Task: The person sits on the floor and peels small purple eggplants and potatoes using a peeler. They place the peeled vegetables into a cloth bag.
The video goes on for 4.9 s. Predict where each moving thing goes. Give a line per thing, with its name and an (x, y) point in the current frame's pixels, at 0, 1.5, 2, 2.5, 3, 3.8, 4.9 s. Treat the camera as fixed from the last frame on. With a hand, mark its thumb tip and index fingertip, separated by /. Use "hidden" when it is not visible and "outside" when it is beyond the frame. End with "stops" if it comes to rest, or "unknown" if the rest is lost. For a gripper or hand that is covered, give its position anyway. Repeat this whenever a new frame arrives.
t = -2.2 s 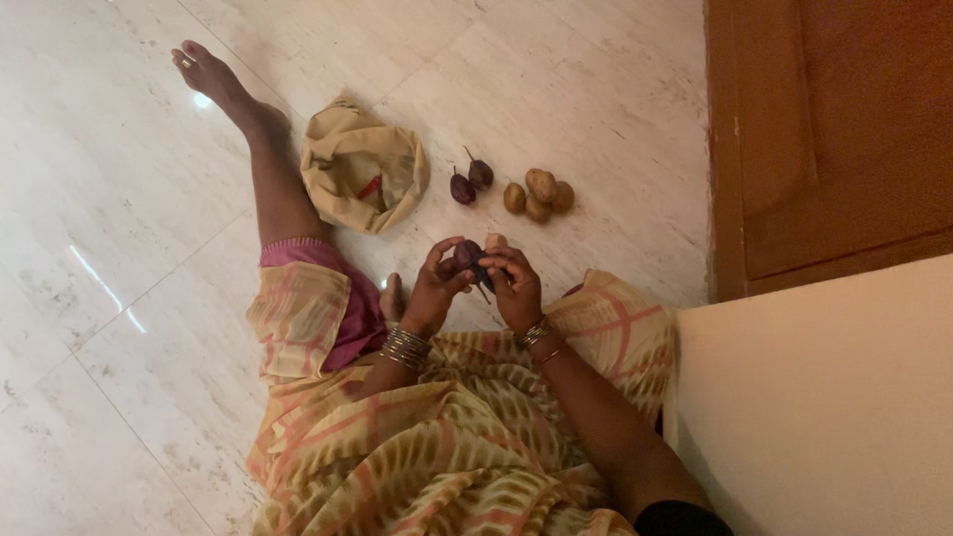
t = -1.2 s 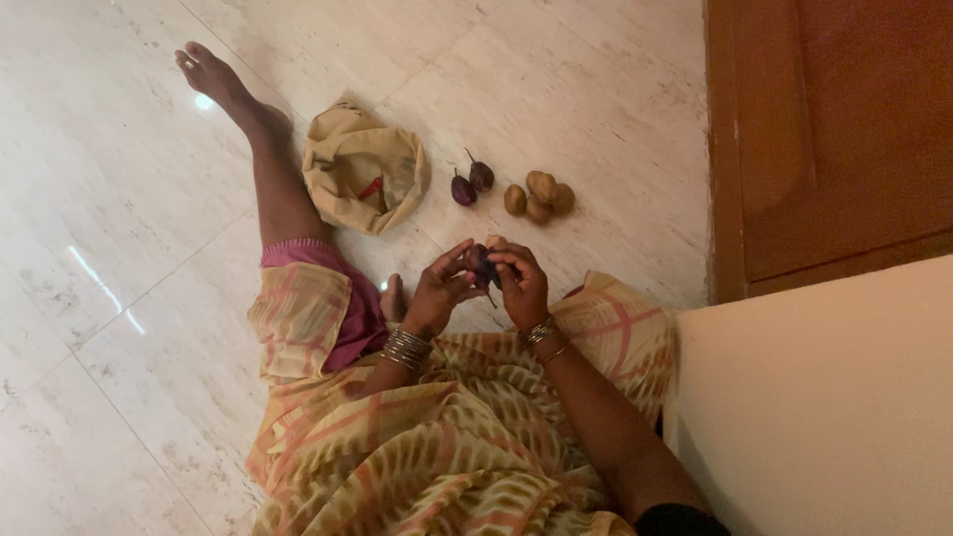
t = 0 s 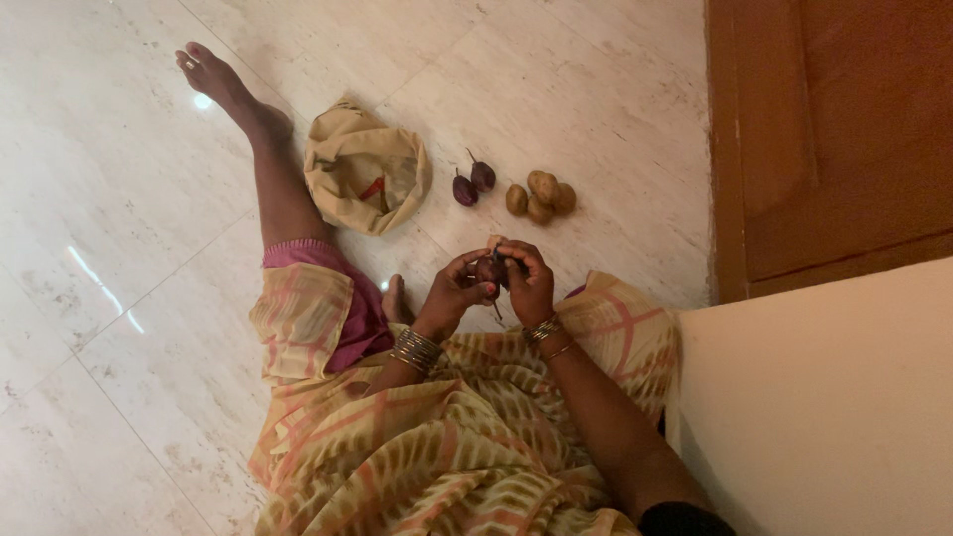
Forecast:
small purple eggplant: (487, 272) (459, 254) (484, 271) (448, 259) (441, 244) (445, 197) (456, 202)
small dark blue peeler: (500, 265) (480, 283) (496, 270) (471, 286) (527, 248) stops
left hand: (492, 286)/(488, 250) (462, 266)/(453, 238) (488, 285)/(483, 256) (454, 263)/(445, 243) (452, 251)/(437, 231) (454, 210)/(430, 191) (327, 139)/(320, 128)
right hand: (509, 257)/(502, 250) (484, 272)/(478, 265) (503, 261)/(499, 254) (478, 283)/(471, 276) (536, 244)/(536, 234) stops

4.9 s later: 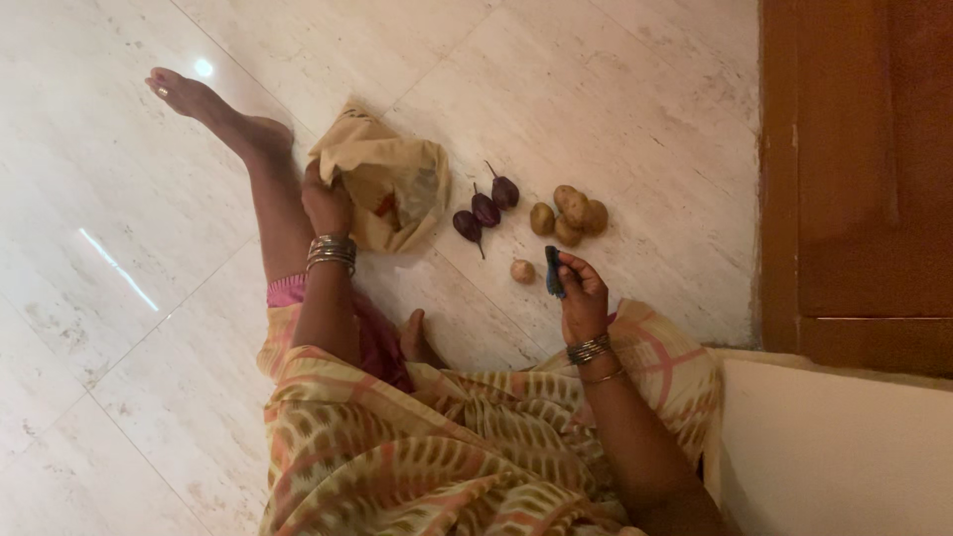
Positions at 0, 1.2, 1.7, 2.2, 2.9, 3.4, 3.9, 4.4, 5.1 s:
small dark blue peeler: (552, 271) (549, 277) (546, 284) (542, 285) (539, 288) (534, 289) stops
beige cloth bag: (380, 180) (388, 176) (363, 191) (378, 187) (377, 187) (392, 189) (395, 187) (393, 180) (410, 173)
left hand: (334, 169)/(326, 157) (407, 219)/(403, 184) (391, 205)/(364, 196) (402, 191)/(387, 188) (395, 181)/(382, 175) (404, 174)/(385, 168) (400, 168)/(379, 162) (405, 165)/(382, 160) (417, 194)/(417, 188)
right hand: (563, 269)/(561, 256) (558, 275)/(556, 262) (555, 281)/(552, 268) (551, 282)/(548, 272) (547, 284)/(544, 274) (542, 285)/(539, 277) stops

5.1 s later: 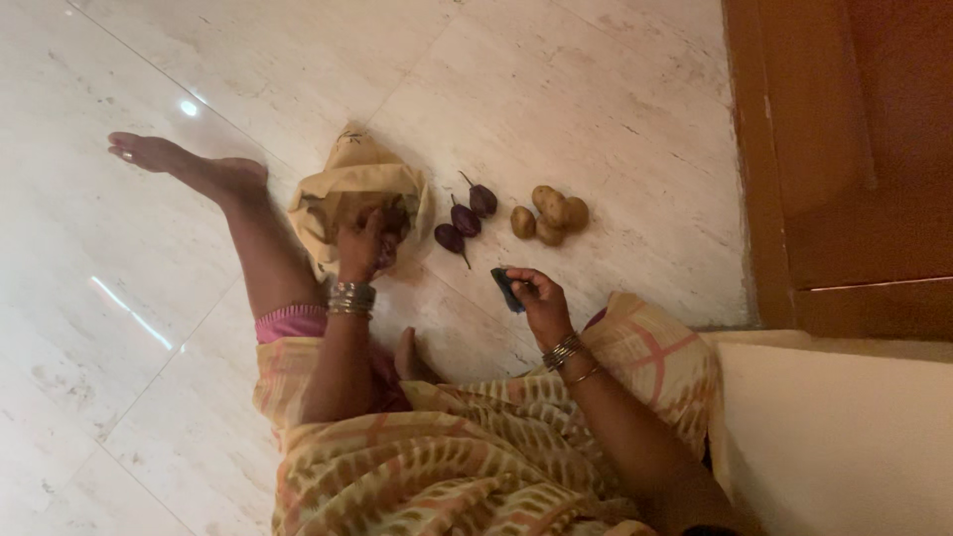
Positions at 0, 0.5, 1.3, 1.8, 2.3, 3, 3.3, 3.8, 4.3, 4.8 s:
small purple eggplant: (384, 250) (469, 322) (466, 324) (486, 337) (477, 324) (472, 314) (482, 320) (488, 328) (493, 330) (478, 315)
small dark blue peeler: (508, 289) (478, 326) (463, 357) (504, 335) (476, 346) (470, 340) (484, 322) (494, 317) (496, 322) (475, 340)
beige cloth bag: (357, 199) (340, 246) stops
left hand: (377, 214)/(378, 207) (456, 291)/(472, 297) (449, 305)/(464, 317) (472, 313)/(488, 324) (462, 304)/(476, 317) (454, 298)/(473, 300) (468, 299)/(487, 297) (466, 307)/(491, 304) (478, 305)/(497, 314) (458, 297)/(480, 303)
right hand: (514, 284)/(509, 275) (485, 329)/(480, 314) (477, 360)/(463, 351) (495, 330)/(492, 320) (490, 362)/(478, 353) (484, 358)/(472, 346) (500, 343)/(490, 332) (505, 332)/(495, 322) (508, 331)/(498, 321) (493, 347)/(477, 336)

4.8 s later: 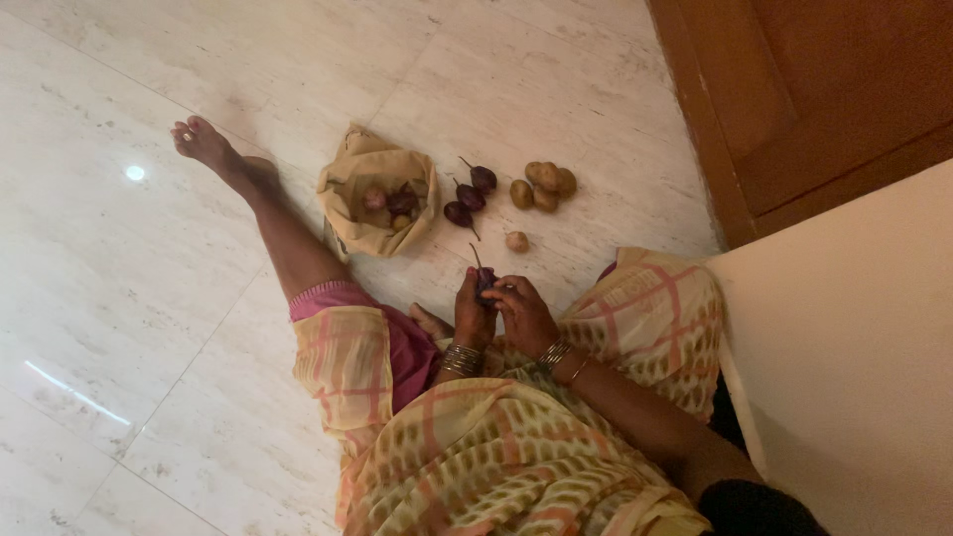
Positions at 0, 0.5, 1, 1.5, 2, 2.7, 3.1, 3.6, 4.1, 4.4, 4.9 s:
small purple eggplant: (485, 284) (507, 294) (477, 282) (506, 296) (470, 288) (496, 304) (474, 290) (499, 303) (480, 291) (503, 300) (478, 295)
small dark blue peeler: (487, 298) (508, 284) (480, 303) (518, 283) (472, 315) (507, 294) (475, 312) (513, 293) (479, 311) (517, 288) (478, 310)
left hand: (466, 268)/(486, 273) (482, 273)/(510, 271) (450, 261)/(475, 257) (221, 150)/(165, 170) (196, 148)/(152, 174) (196, 151)/(155, 176) (168, 169)/(163, 177) (164, 182)/(159, 185) (175, 162)/(148, 188) (193, 145)/(139, 178) (205, 148)/(149, 179)
right hand: (504, 303)/(489, 294) (521, 282)/(509, 274) (497, 308)/(481, 298) (518, 281)/(508, 272) (487, 318)/(475, 309) (507, 297)/(500, 285) (493, 315)/(478, 307) (511, 293)/(505, 282) (492, 316)/(479, 306) (515, 288)/(509, 279) (490, 312)/(477, 304)

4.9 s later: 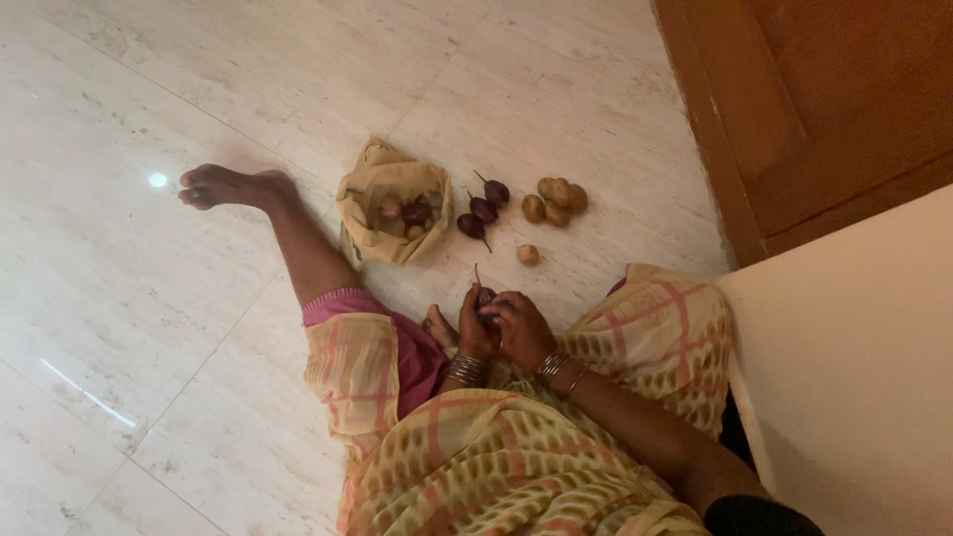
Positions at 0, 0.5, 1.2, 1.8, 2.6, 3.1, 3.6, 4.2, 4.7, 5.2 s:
small purple eggplant: (485, 302) (504, 309) (482, 298) (492, 307) (497, 312) (490, 302) (496, 314) (504, 312) (491, 306) (497, 307)
small dark blue peeler: (487, 317) (509, 297) (485, 321) hidden hidden hidden hidden hidden hidden hidden
left hand: (225, 151)/(170, 180) (191, 176)/(187, 189) (202, 153)/(159, 178) (203, 155)/(173, 182) (216, 154)/(169, 177) (240, 155)/(182, 184) (211, 153)/(159, 174) (238, 162)/(182, 183) (227, 160)/(180, 185) (223, 153)/(178, 185)
right hand: (498, 319)/(486, 311) (514, 297)/(507, 288) (498, 323)/(485, 316) (503, 308)/(497, 299) (513, 302)/(507, 291) (503, 315)/(489, 307) (508, 308)/(497, 299) (511, 299)/(505, 293) (507, 313)/(493, 304) (511, 301)/(498, 296)

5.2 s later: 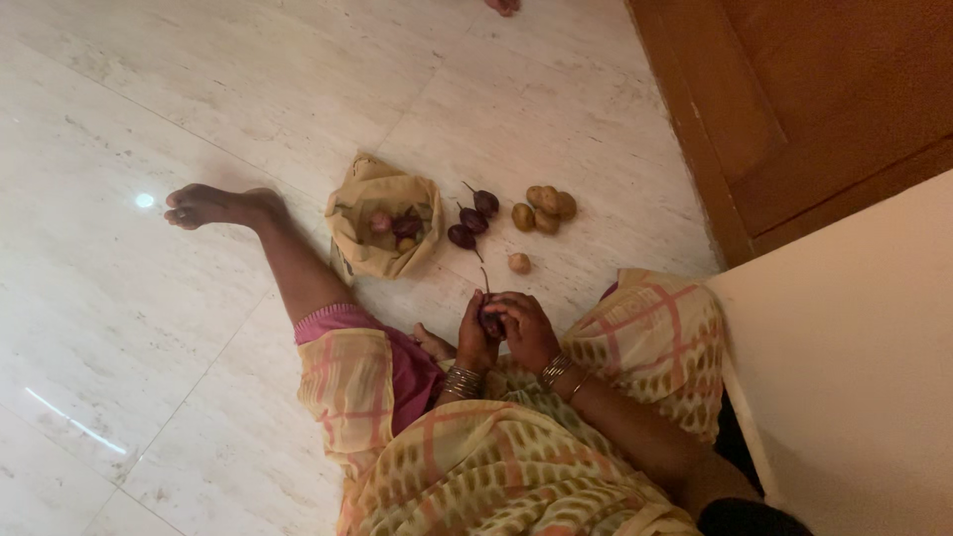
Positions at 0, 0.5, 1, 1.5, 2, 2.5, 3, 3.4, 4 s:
left hand: (215, 175)/(170, 208) (223, 177)/(169, 201) (205, 167)/(147, 198) (169, 192)/(155, 199) (170, 203)/(168, 206) (170, 207)/(166, 208) (186, 182)/(170, 212) (200, 177)/(158, 209) (211, 170)/(168, 212)
right hand: (505, 312)/(491, 308) (501, 316)/(489, 308) (511, 308)/(496, 302) (504, 316)/(489, 309) (504, 309)/(493, 306) (497, 324)/(483, 316) (511, 302)/(498, 296) (497, 335)/(476, 321) (507, 302)/(497, 296)

